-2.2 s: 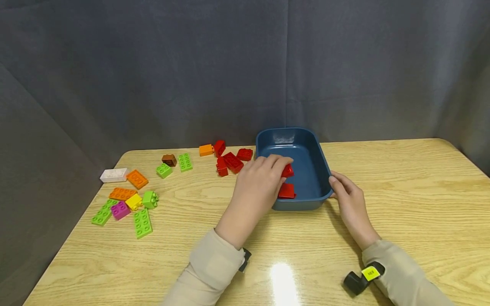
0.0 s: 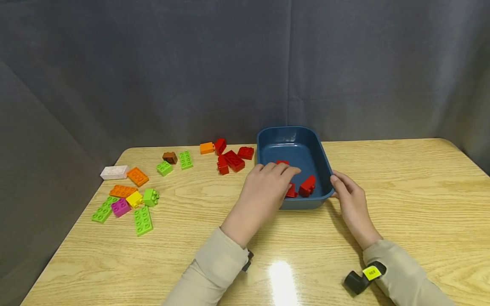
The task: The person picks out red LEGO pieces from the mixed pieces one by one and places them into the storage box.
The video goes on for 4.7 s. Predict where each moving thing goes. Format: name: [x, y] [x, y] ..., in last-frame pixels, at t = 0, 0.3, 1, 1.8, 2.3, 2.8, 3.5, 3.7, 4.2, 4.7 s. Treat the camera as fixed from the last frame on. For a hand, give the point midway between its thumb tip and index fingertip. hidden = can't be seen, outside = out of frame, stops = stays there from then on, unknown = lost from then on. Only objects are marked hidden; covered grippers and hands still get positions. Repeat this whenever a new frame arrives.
red LEGO brick: [223, 165] [223, 165] [223, 165] [223, 165] hidden hidden [226, 166] [229, 159] [245, 143] [265, 152]
left hand: [292, 178] [277, 170] [248, 165] [232, 167] [228, 171] [226, 173] [233, 164] [236, 157] [252, 141] [272, 150]

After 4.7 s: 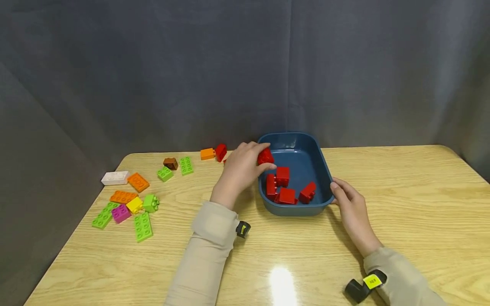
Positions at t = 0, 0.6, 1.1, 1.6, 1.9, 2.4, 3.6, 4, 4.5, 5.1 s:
red LEGO brick: [265, 157] [274, 166] [271, 164] stops
long red LEGO brick: [234, 168] [234, 168] [234, 168] [236, 166] [236, 166] [238, 165] [236, 171] [235, 171] [236, 157] [241, 150]
left hand: [272, 156] [278, 165] [277, 162] [261, 157] [247, 157] [244, 160] [240, 170] [238, 169] [242, 156] [245, 150]

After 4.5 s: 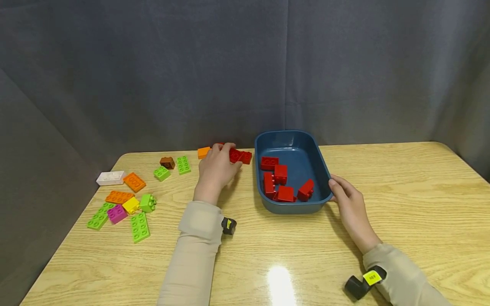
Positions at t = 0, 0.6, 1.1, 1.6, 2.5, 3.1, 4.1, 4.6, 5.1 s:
long red LEGO brick: [234, 155] [238, 148] [248, 149] [263, 153] [286, 166] [298, 177] [294, 183] stops
left hand: [240, 154] [243, 148] [253, 149] [266, 154] [288, 166] [298, 177] [299, 174] [274, 153] [251, 151]

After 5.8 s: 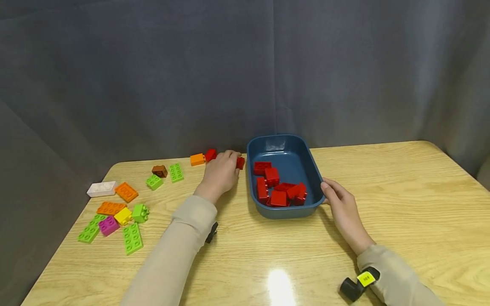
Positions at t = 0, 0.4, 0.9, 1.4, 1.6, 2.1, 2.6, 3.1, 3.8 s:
red sloped LEGO brick: [240, 162] [240, 164] [241, 166] [240, 150] [242, 146] [261, 147] [283, 156] [291, 173] [283, 172]
left hand: [241, 161] [245, 161] [240, 164] [242, 150] [244, 146] [264, 147] [285, 156] [291, 172] [265, 153]

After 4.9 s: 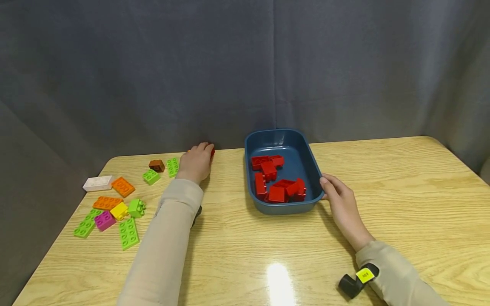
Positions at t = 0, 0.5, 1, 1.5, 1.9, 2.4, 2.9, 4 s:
red curved LEGO brick: [213, 153] [212, 156] [218, 156] [226, 149] [229, 145] [240, 145] [256, 146] [278, 171]
left hand: [215, 152] [217, 157] [223, 157] [232, 148] [235, 144] [247, 145] [260, 147] [282, 169]

